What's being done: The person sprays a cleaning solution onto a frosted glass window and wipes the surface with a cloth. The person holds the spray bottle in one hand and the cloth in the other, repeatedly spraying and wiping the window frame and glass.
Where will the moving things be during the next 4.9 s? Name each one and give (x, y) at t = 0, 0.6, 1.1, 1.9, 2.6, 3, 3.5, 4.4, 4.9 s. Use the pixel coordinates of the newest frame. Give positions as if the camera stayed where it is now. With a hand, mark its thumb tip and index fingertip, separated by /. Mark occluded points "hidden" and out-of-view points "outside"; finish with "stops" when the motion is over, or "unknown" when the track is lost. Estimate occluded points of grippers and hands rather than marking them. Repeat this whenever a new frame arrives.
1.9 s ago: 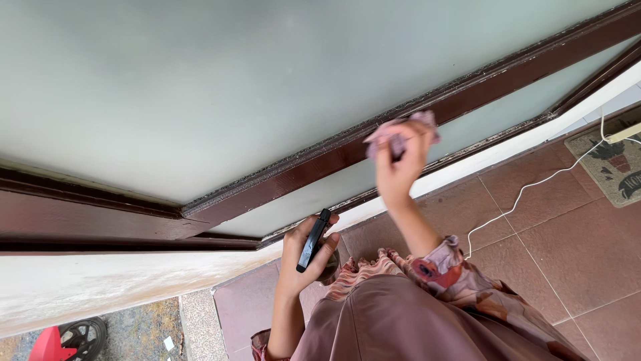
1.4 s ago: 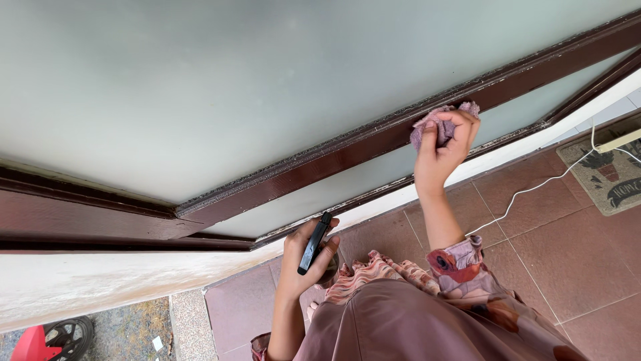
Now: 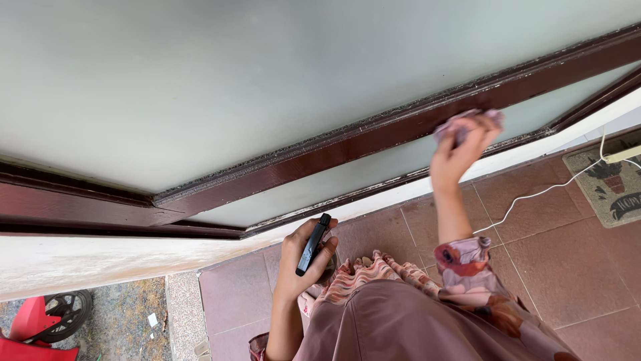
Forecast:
pink cloth: (465, 127) (426, 132) (460, 119) (522, 101) (588, 85) (506, 114) (576, 96) (586, 89) outside
dark spray bottle with black trigger head: (317, 254) (347, 236) (355, 224) (415, 208) (456, 200) (455, 200) (470, 194) (502, 181) (502, 167)
left hand: (333, 241)/(331, 225) (363, 227)/(362, 210) (371, 213)/(371, 199) (425, 191)/(423, 176) (467, 184)/(467, 169) (467, 183)/(465, 168) (483, 178)/(484, 163) (519, 166)/(519, 151) (519, 152)/(520, 138)
right hand: (455, 127)/(456, 123) (406, 145)/(408, 137) (442, 125)/(465, 107) (509, 102)/(532, 78) (579, 84)/(604, 77) (495, 117)/(505, 111) (569, 95)/(590, 88) (586, 87)/(605, 78) outside

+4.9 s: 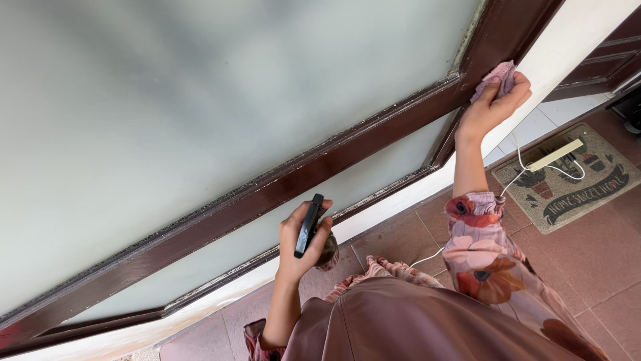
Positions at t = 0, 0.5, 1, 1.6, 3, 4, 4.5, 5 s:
pink cloth: (496, 81) (444, 100) (384, 130) (426, 101) (418, 116) (300, 178) (292, 169) (196, 223)
dark spray bottle with black trigger head: (316, 235) (325, 205) (322, 207) (317, 219) (259, 260) (200, 292) (153, 317) (121, 339)
left hand: (327, 218)/(327, 204) (337, 186)/(335, 174) (335, 189)/(332, 174) (330, 204)/(326, 188) (273, 244)/(270, 226) (212, 274)/(209, 256) (166, 300)/(166, 280) (135, 322)/(134, 302)
right hand: (498, 80)/(507, 76) (441, 97)/(452, 91) (375, 135)/(377, 131) (424, 98)/(426, 90) (415, 115)/(416, 106) (296, 176)/(298, 170) (291, 167)/(296, 158) (194, 225)/(200, 218)

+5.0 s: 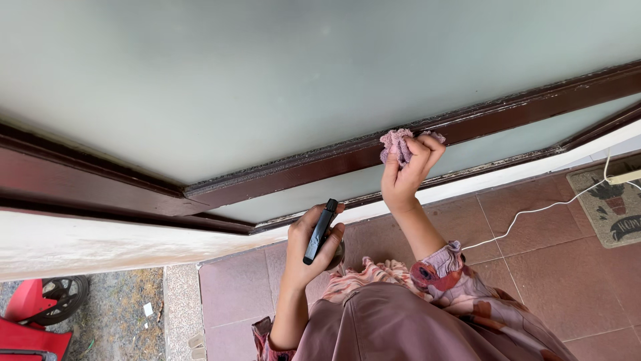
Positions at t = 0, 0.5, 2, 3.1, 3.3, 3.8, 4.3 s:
pink cloth: (403, 145) (458, 136) (364, 167) (286, 179) (206, 203) (241, 194) (184, 228)
dark spray bottle with black trigger head: (324, 240) (305, 252) (249, 270) (172, 305) (158, 315) (153, 318) (149, 329)
left hand: (339, 227)/(337, 208) (318, 237)/(314, 220) (262, 256)/(262, 237) (184, 290)/(186, 271) (170, 299)/(169, 278) (164, 302)/(164, 284) (159, 311)/(156, 292)
right hand: (399, 147)/(409, 141) (458, 134)/(464, 126) (358, 171)/(370, 154) (280, 184)/(288, 164) (207, 213)/(198, 195) (237, 200)/(245, 186) (184, 231)/(167, 231)

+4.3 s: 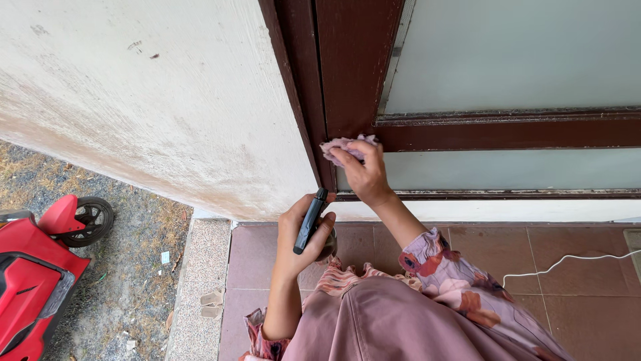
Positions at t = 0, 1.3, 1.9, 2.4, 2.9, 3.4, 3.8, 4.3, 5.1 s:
pink cloth: (348, 150) (367, 141) (417, 148) (524, 157) (500, 164) (553, 159) outside outside outside
dark spray bottle with black trigger head: (316, 230) (295, 232) (304, 231) (337, 224) (389, 218) (450, 218) (486, 218) (555, 222) (628, 241)
left hand: (330, 215)/(329, 198) (311, 220)/(313, 201) (320, 219)/(322, 202) (354, 215)/(358, 202) (408, 210)/(411, 192) (469, 210)/(472, 191) (505, 210)/(508, 193) (575, 215)/(580, 197) outside
right hand: (342, 154)/(335, 148) (366, 150)/(365, 139) (414, 154)/(417, 145) (517, 158)/(523, 152) (491, 165)/(499, 160) (540, 167)/(554, 160) outside (633, 176)/outside outside

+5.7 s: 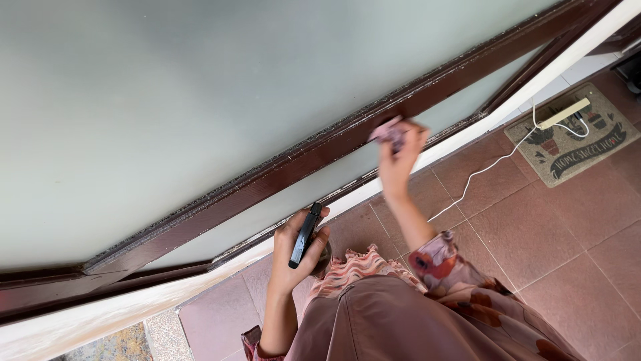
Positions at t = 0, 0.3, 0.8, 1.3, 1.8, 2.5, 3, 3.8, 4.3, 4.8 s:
pink cloth: (394, 132) (393, 132) (438, 112) (491, 82) (470, 94) (519, 66) (471, 87) (556, 31) (529, 36) (535, 15)
dark spray bottle with black trigger head: (311, 244) (316, 239) (320, 235) (349, 225) (380, 213) (394, 204) (411, 174) (490, 106) (507, 83) (486, 91)
left hand: (324, 230)/(322, 213) (331, 227)/(329, 210) (334, 222)/(334, 206) (362, 213)/(361, 194) (393, 198)/(389, 181) (406, 190)/(401, 173) (425, 162)/(424, 144) (528, 84)/(518, 68) (550, 42)/(529, 45) (517, 45)/(499, 57)
right hand: (387, 140)/(392, 130) (389, 139)/(395, 127) (436, 111)/(442, 107) (486, 81)/(499, 75) (461, 98)/(470, 93) (511, 72)/(519, 61) (465, 90)/(478, 80) (546, 36)/(559, 26) (515, 46)/(532, 31) (529, 21)/(548, 6)

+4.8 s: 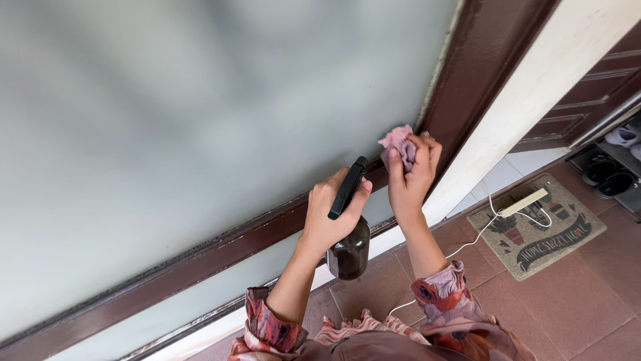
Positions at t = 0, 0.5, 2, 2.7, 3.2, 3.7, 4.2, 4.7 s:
pink cloth: (400, 145) (408, 140) (300, 162) (254, 177) (222, 212) (139, 243) (171, 208) (155, 251)
dark spray bottle with black trigger head: (349, 219) (299, 246) (226, 290) (149, 319) (108, 333) (72, 346) (56, 360) outside
left hand: (367, 182)/(360, 187) (316, 212)/(310, 210) (238, 255)/(239, 247) (162, 282)/(165, 273) (117, 296)/(124, 287) (80, 308)/(86, 297) (61, 322)/(70, 310) (36, 342)/(45, 330)
right hand: (396, 150)/(408, 140) (402, 140)/(413, 131) (283, 171)/(298, 154) (241, 182)/(257, 166) (214, 213)/(213, 205) (139, 249)/(122, 244) (164, 211)/(165, 202) (154, 254)/(138, 254)

